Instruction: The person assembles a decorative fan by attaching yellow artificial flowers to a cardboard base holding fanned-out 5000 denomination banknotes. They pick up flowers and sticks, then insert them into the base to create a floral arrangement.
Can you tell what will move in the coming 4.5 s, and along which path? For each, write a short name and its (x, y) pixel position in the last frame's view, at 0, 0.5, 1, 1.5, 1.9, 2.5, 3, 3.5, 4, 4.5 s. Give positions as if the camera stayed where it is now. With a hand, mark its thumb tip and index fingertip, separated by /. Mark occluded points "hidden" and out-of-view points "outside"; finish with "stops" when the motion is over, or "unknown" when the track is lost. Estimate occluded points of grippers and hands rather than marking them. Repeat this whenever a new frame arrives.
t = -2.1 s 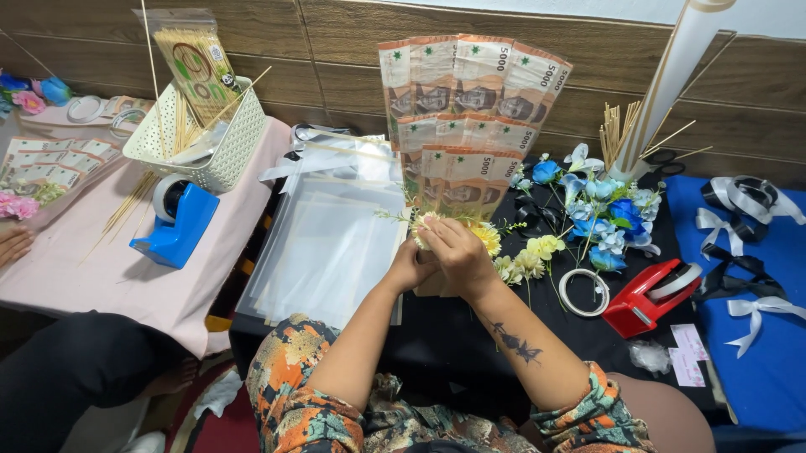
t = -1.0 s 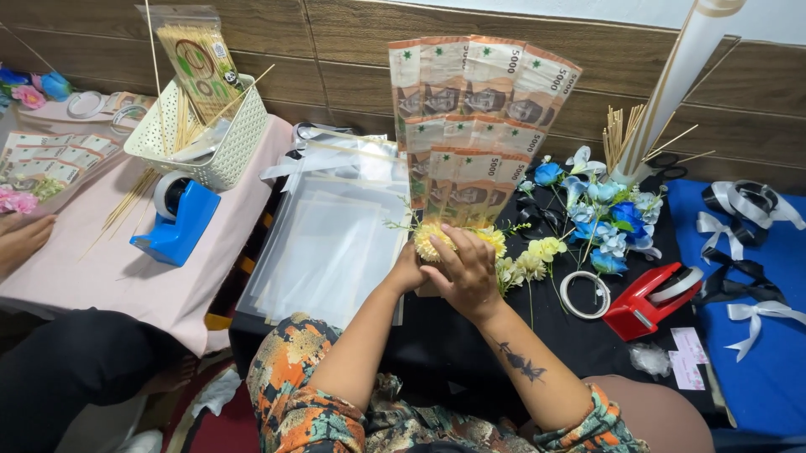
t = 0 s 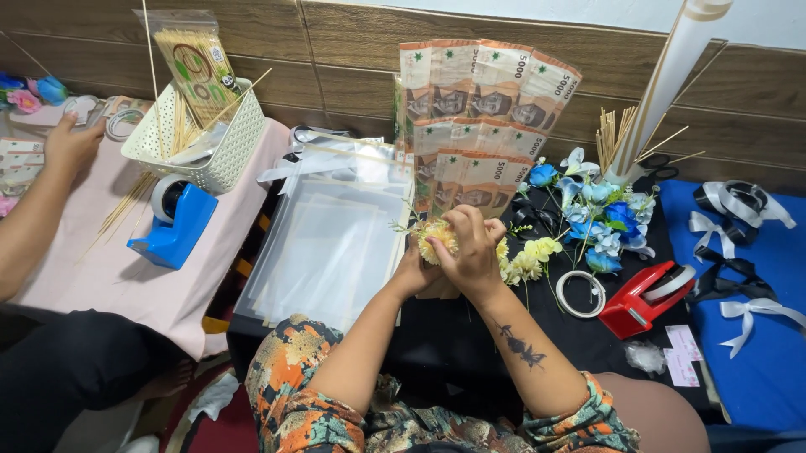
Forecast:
banknote fan on cardboard base: (479, 145) (473, 143) (467, 141) (457, 138) (451, 138) (448, 136) (446, 133) (466, 139) stops
left hand: (452, 274)/(424, 240) (456, 268)/(433, 234) (449, 269)/(416, 236) (451, 264)/(425, 227) (442, 261)/(423, 224) (445, 262)/(419, 223) (449, 264)/(423, 225) (454, 269)/(436, 230) stops
right hand: (428, 237)/(445, 218) (421, 248)/(428, 220) (431, 229)/(447, 207) (451, 230)/(460, 222) (426, 249)/(421, 238) (481, 248)/(472, 231) (493, 257)/(491, 217) (483, 242)/(476, 233) (468, 247)/(487, 228) (432, 248)/(426, 239)

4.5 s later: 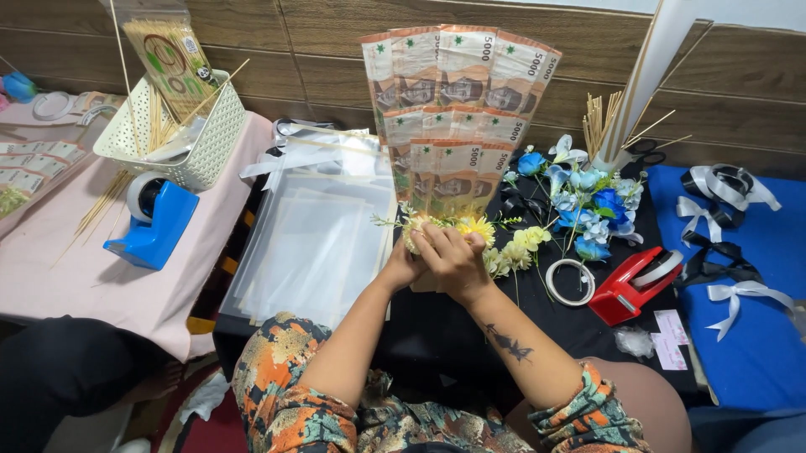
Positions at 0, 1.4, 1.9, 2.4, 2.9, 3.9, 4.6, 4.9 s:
banknote fan on cardboard base: (455, 130) (417, 114) (412, 112) (409, 114) (402, 113) (402, 112) (415, 116) (423, 119)
peach-yellow pompom flower: (417, 232) (405, 218) (401, 216) (403, 218) (399, 217) (401, 217) (405, 222) (409, 223)
large pale yellow flower: (516, 254) (518, 252) (533, 225) (576, 211) (533, 234) (496, 245) (529, 213) (536, 209)
left hand: (443, 262)/(430, 226) (434, 247)/(406, 210) (432, 244)/(401, 209) (431, 244)/(400, 210) (427, 242)/(397, 209) (424, 241)/(393, 209) (438, 250)/(406, 214) (444, 251)/(411, 214)
right hand: (419, 243)/(413, 234) (516, 279)/(531, 287) (534, 247)/(538, 248) (567, 235)/(567, 231) (537, 262)/(534, 253) (517, 283)/(517, 280) (528, 237)/(530, 242) (523, 228)/(526, 232)

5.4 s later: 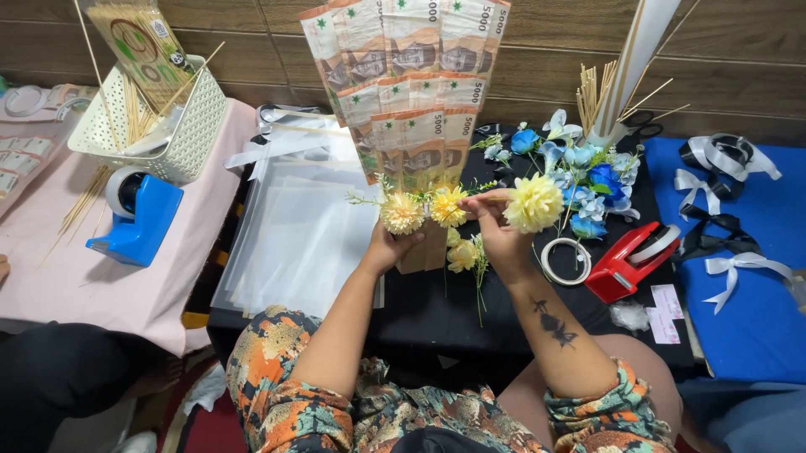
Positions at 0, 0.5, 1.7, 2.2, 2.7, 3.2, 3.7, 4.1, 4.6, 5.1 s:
banknote fan on cardboard base: (413, 102) (415, 104) (431, 111) stops
large pale yellow flower: (534, 203) (473, 221) (459, 206) (453, 212) (460, 215) (453, 220) (468, 211) (465, 210) (453, 228) (447, 223)
right hand: (467, 198)/(472, 201) (447, 209)/(439, 199) (444, 211)/(456, 216) (442, 219)/(450, 215) (442, 217)/(450, 213) (441, 219)/(454, 222) (441, 209)/(452, 211) (438, 213)/(451, 211) (432, 221)/(452, 230) (436, 220)/(452, 234)

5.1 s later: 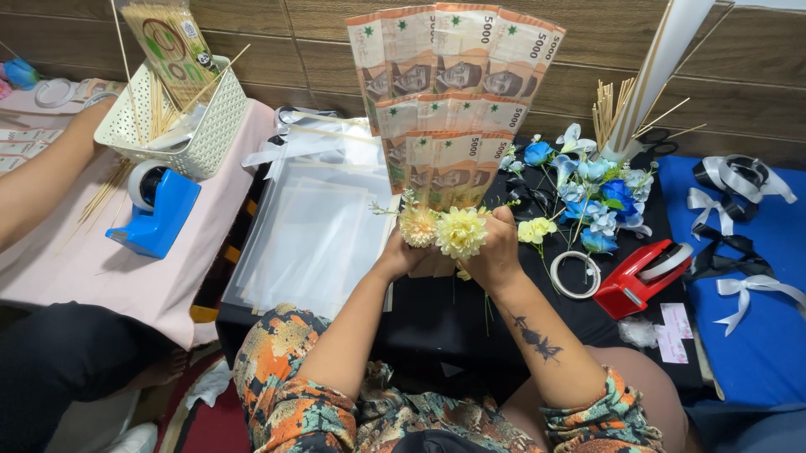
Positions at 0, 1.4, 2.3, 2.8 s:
large pale yellow flower: (461, 232) (435, 239) (438, 240) (438, 233)
right hand: (450, 227)/(466, 242) (461, 233)/(463, 246) (459, 231)/(449, 241) (438, 242)/(446, 225)

